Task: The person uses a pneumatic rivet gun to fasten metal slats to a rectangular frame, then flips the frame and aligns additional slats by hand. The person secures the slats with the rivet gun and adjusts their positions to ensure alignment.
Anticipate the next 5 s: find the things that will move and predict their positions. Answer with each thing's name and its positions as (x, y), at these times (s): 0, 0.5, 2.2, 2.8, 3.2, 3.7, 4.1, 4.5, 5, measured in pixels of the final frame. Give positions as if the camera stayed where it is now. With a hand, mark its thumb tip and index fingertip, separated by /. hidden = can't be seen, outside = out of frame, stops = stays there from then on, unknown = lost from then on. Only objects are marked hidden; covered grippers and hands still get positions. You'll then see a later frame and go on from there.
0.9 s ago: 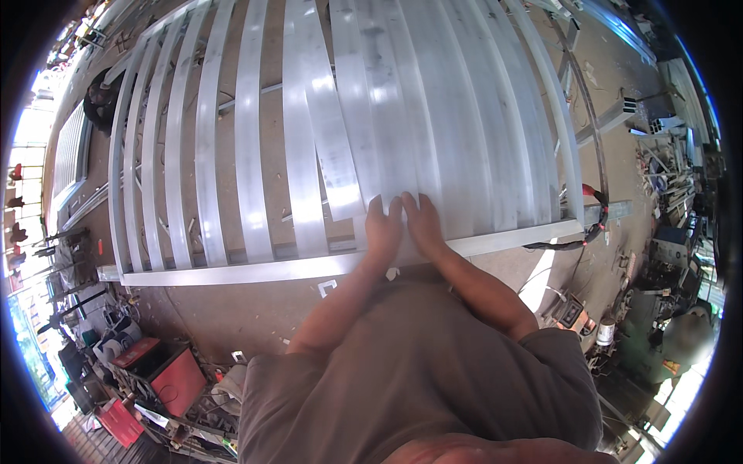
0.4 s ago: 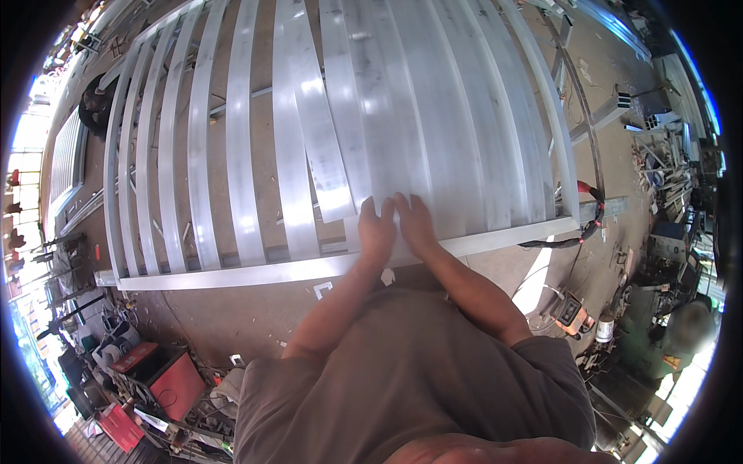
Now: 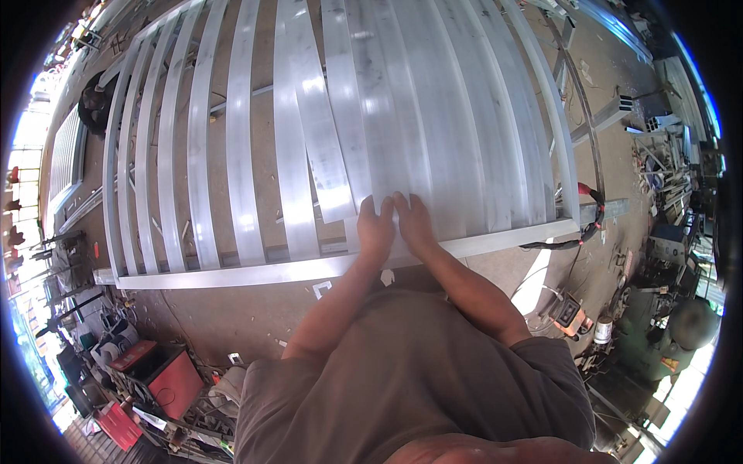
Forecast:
long aluminum slat: (376, 110) (375, 108) (390, 149) (385, 181) (384, 181) (383, 180) (384, 171) (324, 96) (324, 96)
long aluminum slat: (315, 107) (315, 107) (315, 107) (315, 107) (315, 107) (315, 107) (315, 107) (323, 141) (305, 98)
left hand: (387, 200)/(380, 198) (386, 197)/(380, 194) (389, 201)/(375, 196) (379, 218)/(369, 201) (379, 217)/(369, 201) (379, 218)/(369, 201) (377, 218)/(368, 201) (330, 204)/(306, 196) (312, 163)/(311, 171)
right hand: (398, 194)/(405, 199) (397, 190)/(405, 196) (403, 200)/(410, 193) (399, 202)/(408, 187) (397, 202)/(405, 188) (396, 204)/(405, 188) (395, 204)/(405, 188) (358, 202)/(364, 179) (331, 164)/(340, 172)

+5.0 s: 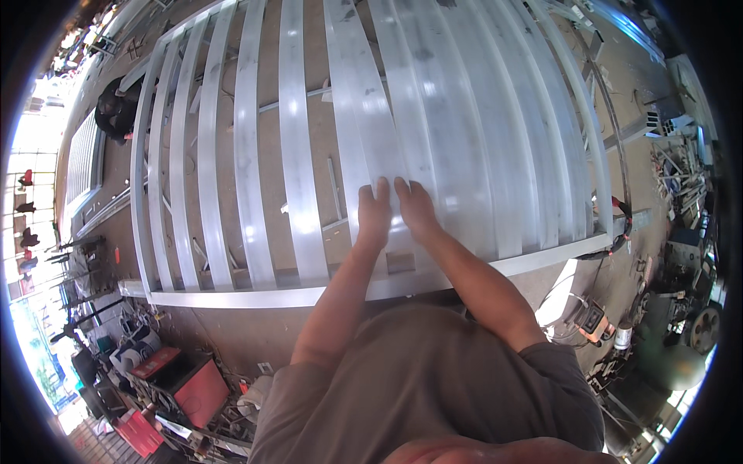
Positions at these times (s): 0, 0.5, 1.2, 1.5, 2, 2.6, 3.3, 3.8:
long aluminum slat: (374, 114) (384, 121) (384, 125) (385, 124) (385, 125) (386, 127) (389, 141) (395, 209)
left hand: (382, 182)/(376, 188) (396, 222)/(383, 223) (394, 223)/(384, 223) (394, 221)/(383, 222) (396, 221)/(381, 220) (395, 221)/(381, 220) (396, 219)/(386, 219) (385, 238)/(375, 214)
right hand: (401, 183)/(405, 190) (405, 221)/(414, 223) (405, 221)/(412, 224) (407, 221)/(412, 225) (406, 221)/(412, 227) (405, 222)/(411, 226) (408, 232)/(413, 217) (404, 228)/(412, 213)

